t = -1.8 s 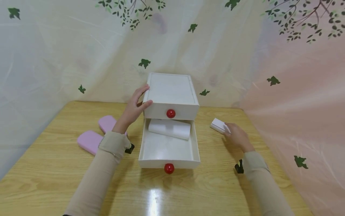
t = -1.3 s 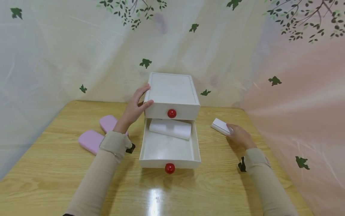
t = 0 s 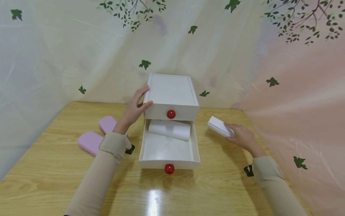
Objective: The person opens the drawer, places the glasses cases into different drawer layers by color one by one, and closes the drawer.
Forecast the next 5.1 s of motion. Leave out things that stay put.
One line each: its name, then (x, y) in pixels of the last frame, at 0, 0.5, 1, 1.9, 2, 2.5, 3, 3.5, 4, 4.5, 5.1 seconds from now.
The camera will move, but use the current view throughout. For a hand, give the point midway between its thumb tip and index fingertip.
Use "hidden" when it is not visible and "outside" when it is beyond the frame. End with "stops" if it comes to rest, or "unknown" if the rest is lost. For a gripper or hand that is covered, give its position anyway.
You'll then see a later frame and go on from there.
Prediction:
white glasses case: (220, 127) (218, 130) (217, 134) (183, 136) (179, 136) (164, 140) (164, 143) stops
right hand: (226, 130) (224, 133) (223, 137) (189, 139) (184, 140) (169, 144) (168, 147) (167, 146) (168, 147) (171, 146) (173, 161)

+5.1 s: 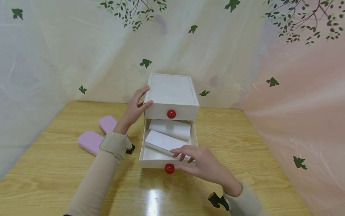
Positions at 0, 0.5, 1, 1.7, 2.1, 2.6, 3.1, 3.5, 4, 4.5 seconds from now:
white drawer with red knob: (169, 152) (169, 152) (169, 152) (169, 152) (169, 152) (169, 149) (169, 146) (169, 142) (169, 138) (170, 134)
right hand: (174, 161) (175, 170) (174, 171) (170, 172) (169, 170) (170, 165) (170, 158) (170, 152) (171, 146) (170, 141)

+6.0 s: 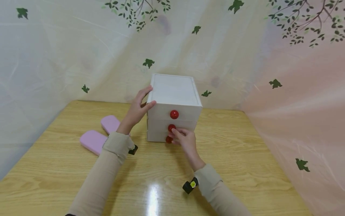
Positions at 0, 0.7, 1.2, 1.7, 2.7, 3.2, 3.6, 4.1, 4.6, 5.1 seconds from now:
right hand: (173, 130) (173, 130) (176, 130) (193, 118) (195, 102) stops

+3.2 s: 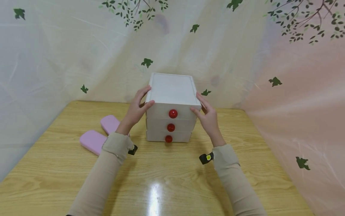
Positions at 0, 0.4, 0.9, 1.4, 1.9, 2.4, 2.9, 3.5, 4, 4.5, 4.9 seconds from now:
left hand: (153, 94) (153, 93) (152, 93) (150, 97) (148, 105) (146, 113) (145, 118) (147, 125) (153, 130) (157, 132) (160, 135)

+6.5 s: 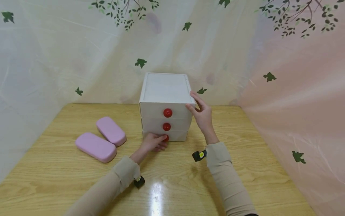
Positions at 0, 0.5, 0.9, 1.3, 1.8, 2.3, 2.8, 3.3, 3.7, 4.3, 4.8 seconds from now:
white drawer with red knob: (165, 136) (165, 136) (165, 136) (165, 135) (165, 136) (165, 137) (165, 139) (165, 141) (165, 142) (166, 144) (165, 146)
left hand: (167, 139) (167, 138) (167, 138) (167, 137) (167, 138) (167, 140) (167, 144) (166, 148) (167, 150) (167, 154) (167, 158)

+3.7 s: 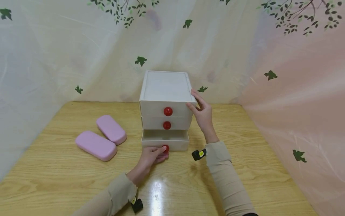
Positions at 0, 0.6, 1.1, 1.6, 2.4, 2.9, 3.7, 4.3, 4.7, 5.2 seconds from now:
white drawer with red knob: (165, 141) (166, 143) (166, 144) (166, 147) (167, 150) (167, 152) stops
left hand: (167, 149) (167, 153) (167, 156) (168, 161) (168, 168) (169, 172) (167, 174) (153, 176) (139, 173) (121, 156)

